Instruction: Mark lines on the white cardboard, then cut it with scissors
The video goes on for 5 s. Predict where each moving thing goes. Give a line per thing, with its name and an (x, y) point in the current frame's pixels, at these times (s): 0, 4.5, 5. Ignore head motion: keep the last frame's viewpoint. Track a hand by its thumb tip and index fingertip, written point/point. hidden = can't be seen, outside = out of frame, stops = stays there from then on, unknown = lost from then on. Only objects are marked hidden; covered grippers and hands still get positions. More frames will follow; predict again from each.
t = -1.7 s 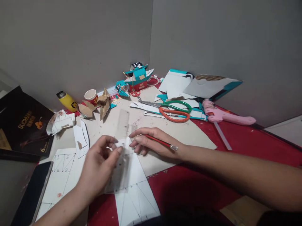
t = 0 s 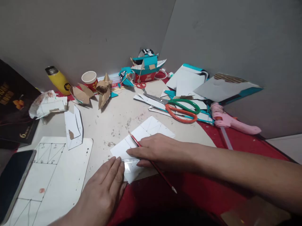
clear plastic ruler: (139, 165) (152, 139) (157, 133)
red and black pencil: (152, 162) (188, 148) (195, 144)
left hand: (122, 182)/(127, 166) (128, 200)/(132, 179) (124, 196)/(132, 179)
right hand: (140, 165)/(130, 157) (175, 150)/(166, 137) (176, 143)/(168, 128)

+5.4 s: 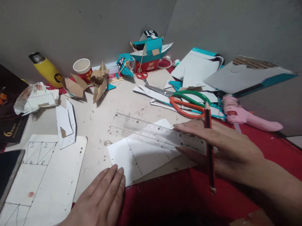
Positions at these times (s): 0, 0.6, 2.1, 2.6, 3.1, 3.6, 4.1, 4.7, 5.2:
clear plastic ruler: (160, 134) (149, 148) (141, 159) (141, 161) (141, 159) stops
red and black pencil: (209, 147) (198, 154) (176, 166) stops
left hand: (119, 205)/(128, 183) (114, 197)/(123, 184) (123, 185)/(122, 164) (122, 185)/(121, 164) (122, 185)/(123, 162) stops
right hand: (182, 144)/(174, 129) (174, 154)/(163, 144) (161, 164)/(151, 157) (160, 165)/(151, 160) (160, 165)/(152, 158) (161, 162)/(152, 157) (161, 161)/(153, 157) (161, 163)/(152, 157) (160, 164)/(152, 157)

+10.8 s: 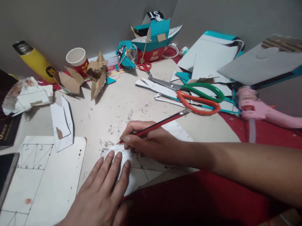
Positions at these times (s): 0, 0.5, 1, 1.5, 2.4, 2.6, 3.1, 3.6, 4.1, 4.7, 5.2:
red and black pencil: (153, 127) (141, 129) (137, 132) (135, 131) (135, 128) (135, 127) (135, 124) (134, 124) (134, 126) (134, 129) (133, 129)
right hand: (123, 139)/(126, 145) (121, 146)/(118, 149) (119, 146)/(117, 150) (119, 147)/(117, 151) (121, 146)/(120, 149) (122, 147)/(122, 149) (126, 147)/(124, 148) (130, 146)/(134, 150) (134, 147)/(140, 147) (136, 148)/(143, 150) (136, 148)/(144, 149)

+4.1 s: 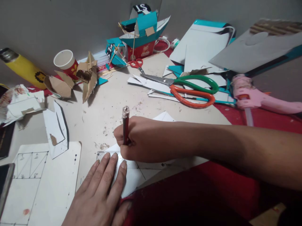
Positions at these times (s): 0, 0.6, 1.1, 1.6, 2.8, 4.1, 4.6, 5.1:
red and black pencil: (126, 127) (126, 130) (125, 131) (135, 110) (125, 132) (125, 130) (123, 131) (124, 135)
right hand: (127, 148)/(132, 149) (129, 150)/(135, 152) (130, 150)/(136, 151) (128, 139)/(127, 142) (114, 149)/(111, 154) (118, 150)/(119, 151) (122, 150)/(127, 151) (127, 151)/(126, 154)

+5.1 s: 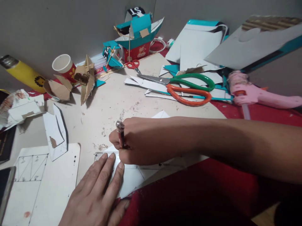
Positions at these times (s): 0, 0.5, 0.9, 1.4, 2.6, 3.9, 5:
white cardboard rectangle with pencil lines: (143, 166) (143, 166) (143, 166) (143, 166) (152, 164) (122, 160) (122, 170)
clear plastic ruler: (139, 164) (139, 164) (139, 164) (141, 170) (137, 182) (95, 151) (108, 146)
red and black pencil: (121, 135) (121, 141) (120, 141) (145, 126) (148, 139) (140, 106) (145, 93)
left hand: (123, 194)/(123, 167) (122, 194)/(122, 167) (123, 196)/(123, 167) (121, 196)/(125, 176) (111, 196)/(118, 177) (69, 171)/(78, 158) (110, 201)/(104, 160)
right hand: (125, 151)/(124, 154) (128, 153)/(132, 158) (129, 154)/(135, 159) (120, 130)/(118, 141) (128, 145)/(125, 140) (116, 123)/(122, 122) (107, 109)/(115, 108)

